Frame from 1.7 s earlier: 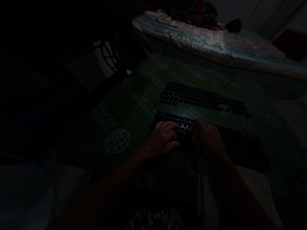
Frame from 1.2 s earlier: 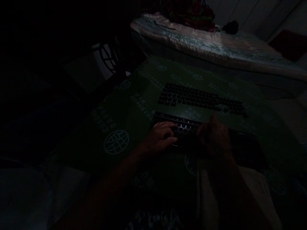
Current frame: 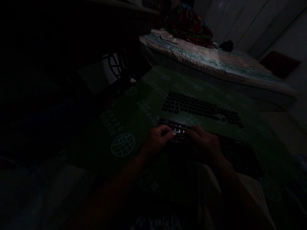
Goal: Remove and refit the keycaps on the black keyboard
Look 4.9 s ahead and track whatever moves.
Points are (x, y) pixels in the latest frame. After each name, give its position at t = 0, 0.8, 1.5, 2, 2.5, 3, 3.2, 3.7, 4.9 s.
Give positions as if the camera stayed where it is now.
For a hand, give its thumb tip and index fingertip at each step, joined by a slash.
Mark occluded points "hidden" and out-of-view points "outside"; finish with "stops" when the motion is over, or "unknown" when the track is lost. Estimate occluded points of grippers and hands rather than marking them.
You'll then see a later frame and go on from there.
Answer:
long black spacebar keycap: (180, 138) (188, 115) (184, 114) (185, 114) (185, 114) (188, 114) (188, 114) (185, 113) (190, 114)
left hand: (175, 133)/(173, 136) (174, 146)/(175, 141) (172, 145)/(174, 142) (172, 144)/(174, 142) (172, 144)/(173, 141) (172, 142)/(173, 141) (172, 141)/(173, 140) (171, 141)/(173, 140) (175, 141)/(175, 140)
right hand: (188, 137)/(185, 135) (194, 121)/(192, 121) (192, 118)/(191, 118) (192, 118)/(191, 117) (192, 116)/(192, 116) (213, 122)/(210, 129) (201, 124)/(200, 126) (193, 117)/(190, 116) (228, 121)/(217, 130)

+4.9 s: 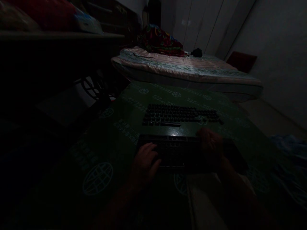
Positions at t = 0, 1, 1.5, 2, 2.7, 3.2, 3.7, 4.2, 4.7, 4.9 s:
left hand: (158, 159)/(159, 158) (183, 168)/(187, 161) (186, 169)/(187, 163) (186, 169)/(187, 162) (184, 163)/(182, 155) (178, 165)/(177, 157) (181, 165)/(179, 159) (181, 164)/(182, 162) stops
right hand: (201, 128)/(197, 138) (190, 161)/(190, 165) (195, 158)/(196, 165) (201, 145)/(199, 147) (198, 146)/(199, 144) (190, 149)/(192, 148) (187, 147)/(190, 149) (184, 141)/(186, 150) (187, 137)/(188, 148) (188, 137)/(188, 149)

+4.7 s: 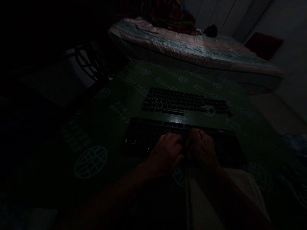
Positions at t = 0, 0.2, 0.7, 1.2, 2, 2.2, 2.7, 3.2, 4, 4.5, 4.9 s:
small black keycap: hidden hidden hidden (182, 140) (190, 114) (186, 113) (185, 114) (185, 114) (187, 112) stops
left hand: (182, 157)/(181, 153) (182, 156)/(181, 153) (183, 154)/(180, 154) (178, 146)/(179, 152) (177, 149)/(180, 147) (177, 150)/(179, 149) (177, 152)/(179, 152) (177, 153)/(178, 153) (177, 152)/(180, 152) (179, 155)/(181, 154) (185, 155)/(189, 150)
right hand: (191, 128)/(190, 140) (192, 128)/(190, 140) (201, 124)/(194, 139) (187, 148)/(183, 144) (191, 116)/(190, 114) (188, 113)/(187, 111) (187, 114)/(186, 111) (187, 114)/(186, 112) (203, 101)/(201, 111) (203, 135)/(201, 136) (194, 139)/(195, 141)

